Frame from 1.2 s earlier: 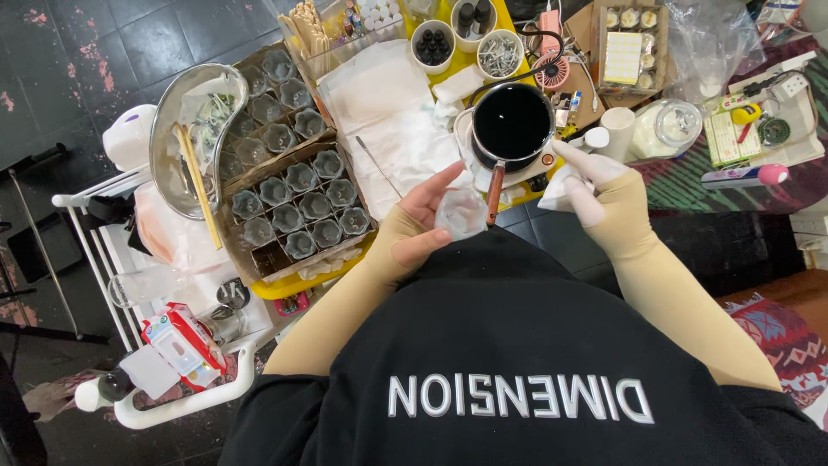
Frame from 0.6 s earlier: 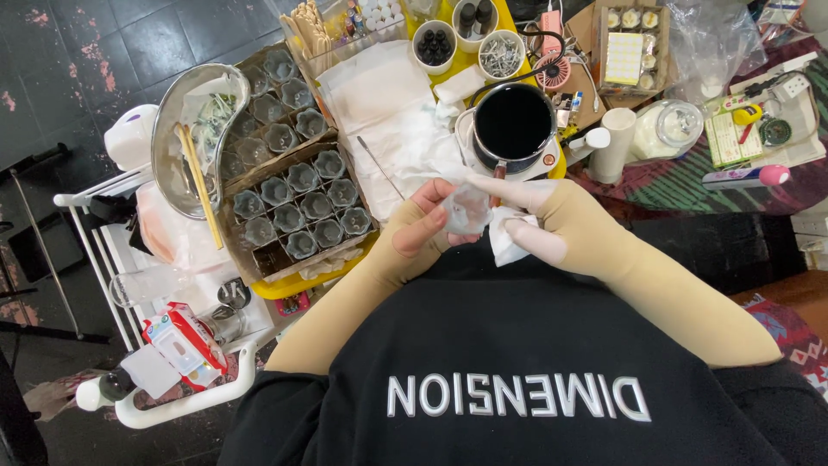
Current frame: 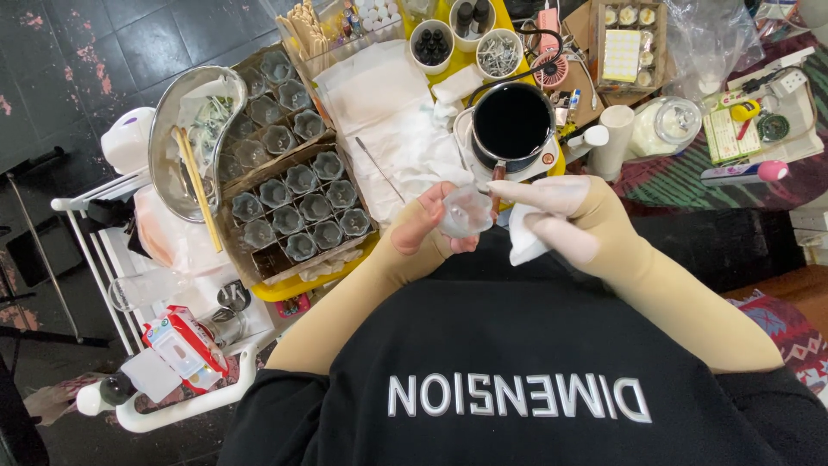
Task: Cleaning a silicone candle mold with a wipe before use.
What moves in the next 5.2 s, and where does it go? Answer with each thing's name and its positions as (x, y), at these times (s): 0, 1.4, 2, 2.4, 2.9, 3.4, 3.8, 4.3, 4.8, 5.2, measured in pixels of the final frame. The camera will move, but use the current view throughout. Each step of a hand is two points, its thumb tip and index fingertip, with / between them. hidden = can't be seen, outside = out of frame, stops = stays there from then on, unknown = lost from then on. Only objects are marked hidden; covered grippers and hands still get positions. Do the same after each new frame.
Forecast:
translucent faceted candle mold cup: (466, 211) (459, 201) (446, 200) (445, 205) (464, 218) (456, 194) (467, 172) (455, 187) (445, 189) (428, 210)
crumpled white wipe: (527, 236) (528, 189) (539, 201) (541, 196) (526, 230) (542, 202) (507, 170) (476, 221) (501, 180) (466, 225)
left hand: (434, 207)/(466, 197) (433, 199)/(446, 185) (418, 200)/(432, 185) (413, 193)/(442, 186) (434, 193)/(460, 195) (453, 209)/(467, 166) (483, 199)/(456, 150) (463, 215)/(459, 164) (454, 216)/(448, 151) (449, 228)/(439, 184)
right hand: (535, 225)/(497, 193) (533, 189)/(524, 132) (538, 188)/(547, 137) (542, 182)/(542, 140) (521, 212)/(493, 167) (527, 214)/(505, 150) (507, 162)/(481, 138) (487, 214)/(465, 210) (501, 195)/(492, 156) (460, 228)/(444, 186)

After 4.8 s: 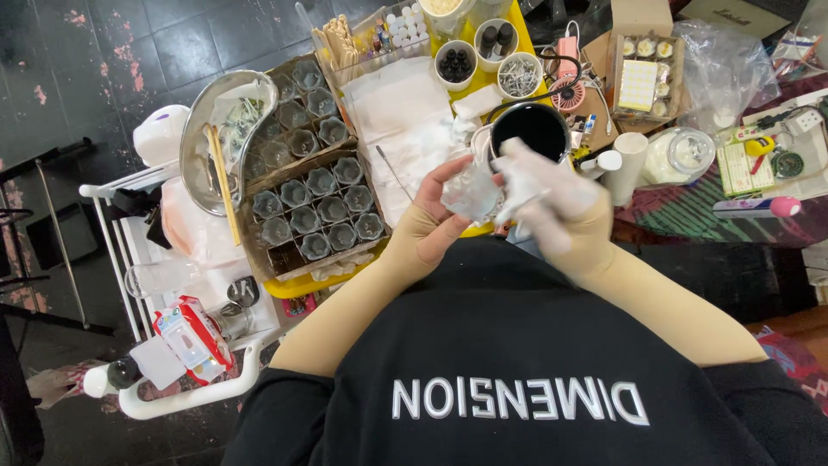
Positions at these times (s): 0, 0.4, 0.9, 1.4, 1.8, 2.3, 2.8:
translucent faceted candle mold cup: (468, 195) (448, 215) (428, 228) (285, 268) (280, 257) (275, 262) (269, 268)
crumpled white wipe: (519, 192) (482, 233) (480, 222) (486, 191) (484, 192) (493, 206) (455, 200)
left hand: (470, 223)/(469, 160) (464, 235)/(457, 192) (444, 248)/(429, 200) (317, 257)/(279, 251) (305, 246)/(267, 244) (285, 227)/(260, 227) (398, 238)/(399, 216)
right hand: (518, 206)/(512, 168) (475, 236)/(463, 194) (472, 214)/(443, 192) (479, 187)/(461, 193) (481, 183)/(454, 172) (506, 175)/(465, 188) (447, 200)/(427, 163)

